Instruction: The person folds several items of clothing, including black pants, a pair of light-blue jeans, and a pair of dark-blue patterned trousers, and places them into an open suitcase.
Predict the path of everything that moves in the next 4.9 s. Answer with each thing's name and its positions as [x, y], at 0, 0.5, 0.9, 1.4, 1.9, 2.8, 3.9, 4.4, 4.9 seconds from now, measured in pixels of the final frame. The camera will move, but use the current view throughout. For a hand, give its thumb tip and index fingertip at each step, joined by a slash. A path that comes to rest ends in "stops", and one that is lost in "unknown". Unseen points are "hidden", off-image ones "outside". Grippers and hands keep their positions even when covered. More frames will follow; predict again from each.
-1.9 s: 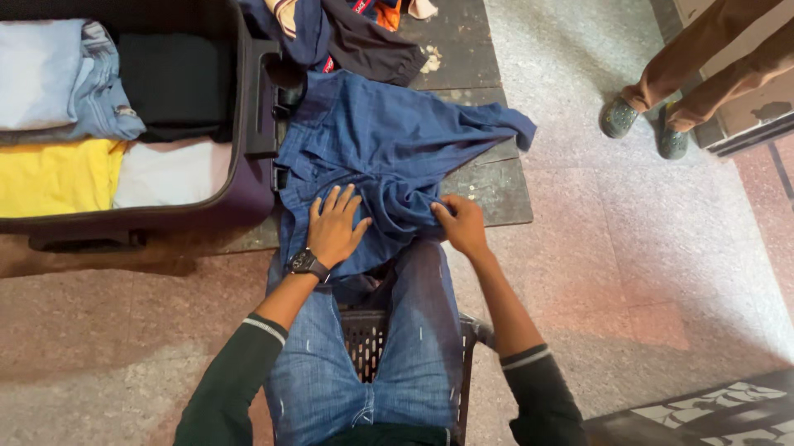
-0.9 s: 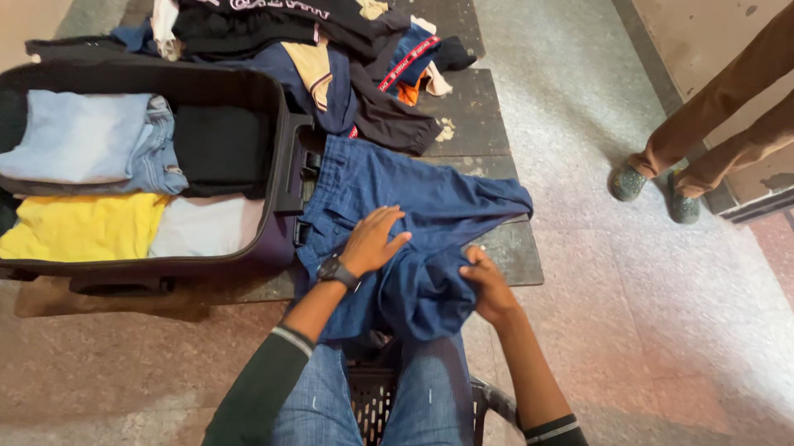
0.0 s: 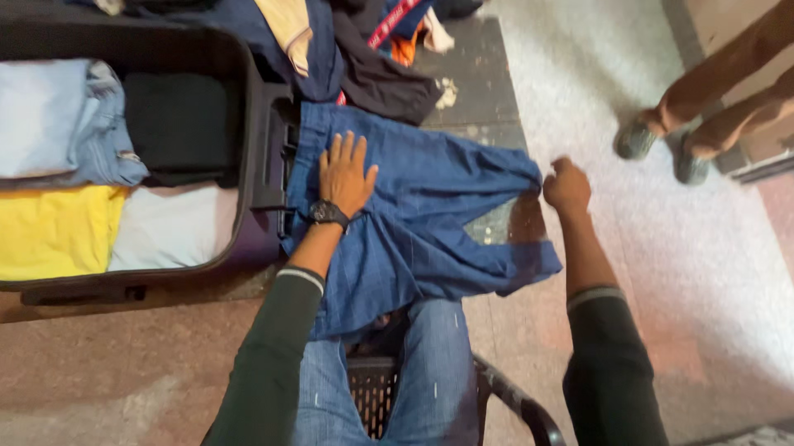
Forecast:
dark-blue checked trousers: [403, 211] [410, 211] [413, 213] [408, 212] [406, 202] [414, 213] [416, 202] [415, 197] [412, 210]
left hand: [375, 173]/[361, 143] [372, 179]/[348, 151] [372, 179]/[350, 153] [371, 177]/[348, 152] [368, 173]/[343, 146] [369, 170]/[332, 142] [380, 182]/[362, 146] [375, 186]/[350, 152] [372, 204]/[348, 174]
right hand: [549, 177]/[555, 166] [550, 173]/[546, 160] [596, 127]/[595, 122] [543, 173]/[551, 159] [559, 124]/[558, 130] [525, 181]/[545, 176] [531, 173]/[547, 170] [535, 166]/[553, 165] [525, 188]/[547, 171]

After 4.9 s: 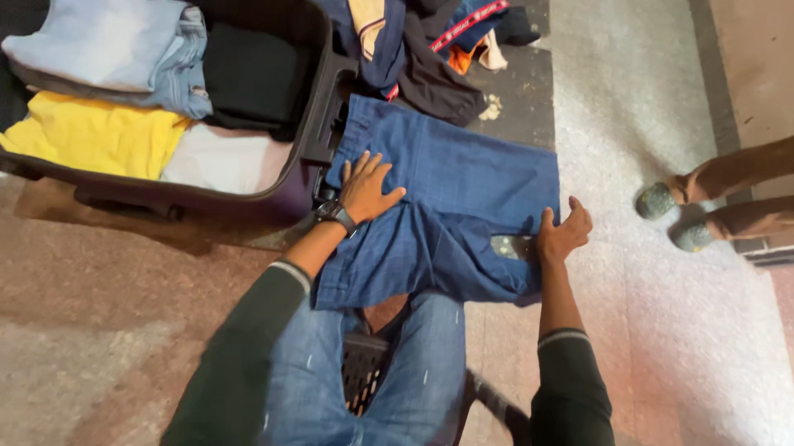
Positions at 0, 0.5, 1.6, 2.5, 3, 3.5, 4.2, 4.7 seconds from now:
left hand: [398, 194]/[382, 162] [350, 306]/[355, 242] [304, 238]/[310, 224] [315, 238]/[314, 233] [302, 235]/[300, 233] [290, 225]/[289, 223] [291, 227]/[291, 226] [350, 199]/[348, 202]
right hand: [545, 209]/[570, 197] [525, 266]/[549, 258] [568, 273]/[562, 269] [556, 272]/[563, 259] [571, 253]/[570, 251] [605, 208]/[611, 206] [584, 265]/[580, 261] [685, 281]/[683, 275]

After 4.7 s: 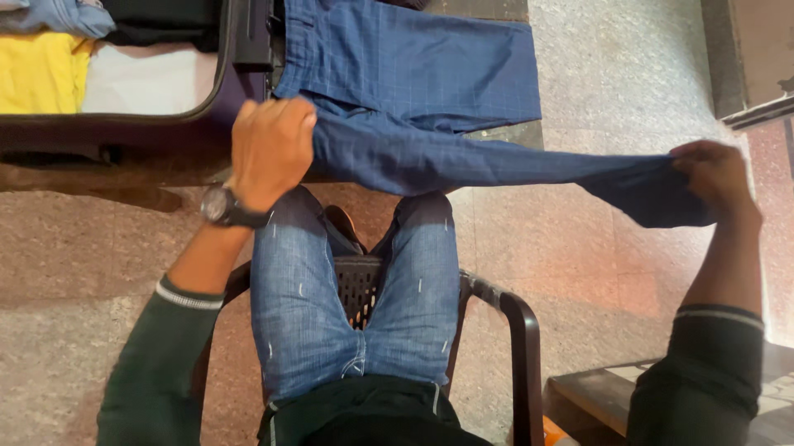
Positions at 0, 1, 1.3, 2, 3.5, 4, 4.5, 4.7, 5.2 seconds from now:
dark-blue checked trousers: [409, 105] [418, 89] [420, 83] [411, 91] [428, 113] [435, 103] [423, 104] [423, 104] [418, 95]
left hand: [312, 115]/[310, 119] [380, 136]/[376, 106] [336, 133]/[333, 124] [319, 141]/[316, 137] [373, 73]/[367, 52] [363, 23]/[361, 22] [353, 145]/[340, 112] [333, 149]/[297, 121] [318, 130]/[315, 137]
right hand: [678, 163]/[676, 158] [554, 134]/[565, 133] [475, 161]/[482, 156] [448, 167]/[460, 149] [490, 140]/[516, 118] [496, 136]/[524, 110] [487, 139]/[510, 119] [482, 142]/[507, 118] [402, 164]/[416, 127]

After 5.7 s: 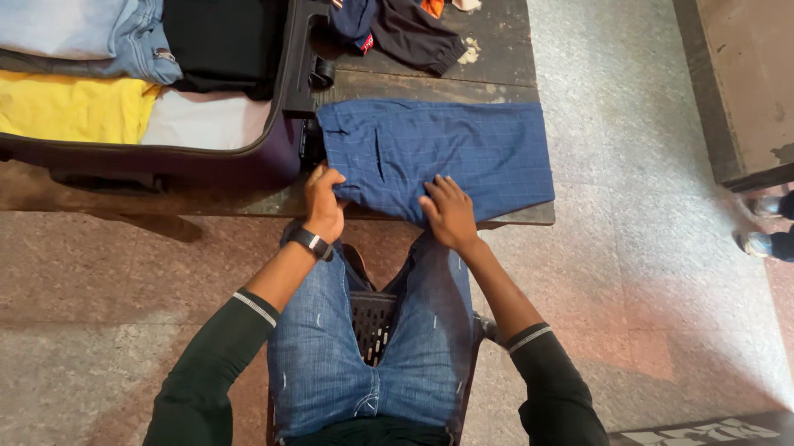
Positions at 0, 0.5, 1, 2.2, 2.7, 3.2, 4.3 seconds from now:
left hand: [341, 177]/[342, 171] [339, 158]/[347, 158] [355, 175]/[362, 177] [351, 164]/[348, 145] [361, 140]/[362, 118] [451, 89]/[434, 81] [364, 193]/[361, 190]
right hand: [421, 202]/[431, 180] [416, 211]/[427, 179] [415, 214]/[426, 180] [423, 203]/[438, 170] [413, 198]/[426, 167] [379, 164]/[371, 155] [454, 192]/[441, 178]

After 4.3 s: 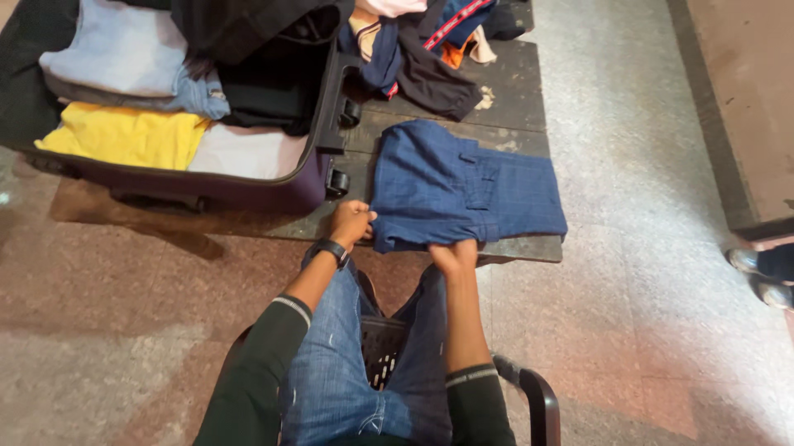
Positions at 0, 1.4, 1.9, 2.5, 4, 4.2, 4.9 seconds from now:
dark-blue checked trousers: [457, 188] [463, 190] [451, 184] [443, 189] [433, 188] [426, 186] [426, 177]
left hand: [374, 215]/[372, 212] [380, 199]/[380, 199] [379, 195]/[372, 196] [389, 206]/[369, 178] [384, 187]/[383, 178] [394, 187]/[377, 164] [487, 141]/[473, 96]
right hand: [460, 218]/[447, 204] [477, 204]/[483, 194] [459, 205]/[461, 192] [566, 219]/[558, 233] [405, 203]/[404, 184] [398, 227]/[401, 207] [470, 196]/[499, 172]

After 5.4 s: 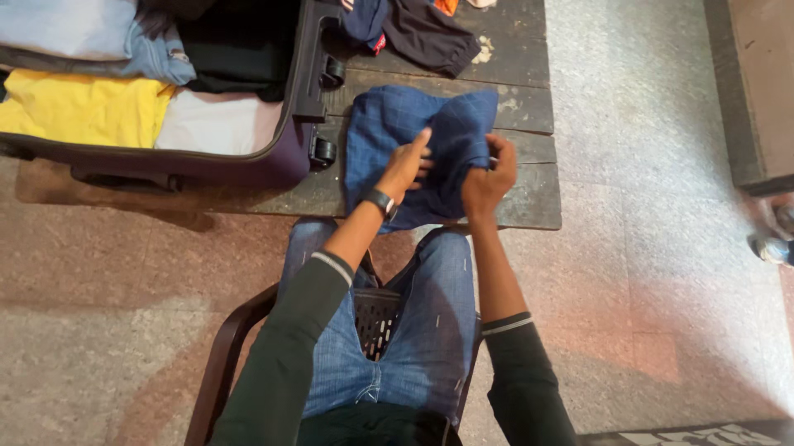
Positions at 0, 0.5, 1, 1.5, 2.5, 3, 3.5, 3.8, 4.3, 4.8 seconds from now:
dark-blue checked trousers: [419, 151] [390, 156] [393, 155] [393, 172] stops
large black garment: [176, 12] [176, 12] [176, 12] [176, 12] outside outside outside stops
left hand: [427, 136]/[425, 158] [351, 159]/[346, 153] [397, 153]/[392, 122] [400, 161]/[396, 136] outside [408, 56]/[414, 45] [402, 152]/[387, 116] [397, 176]/[406, 148] [385, 168]/[381, 135] [384, 172]/[379, 137]
right hand: [477, 143]/[483, 137] [373, 208]/[374, 192] [387, 192]/[397, 160] [383, 201]/[392, 173] [396, 189]/[406, 158] [395, 193]/[405, 162] [388, 202]/[399, 171] [385, 204]/[399, 173] stops

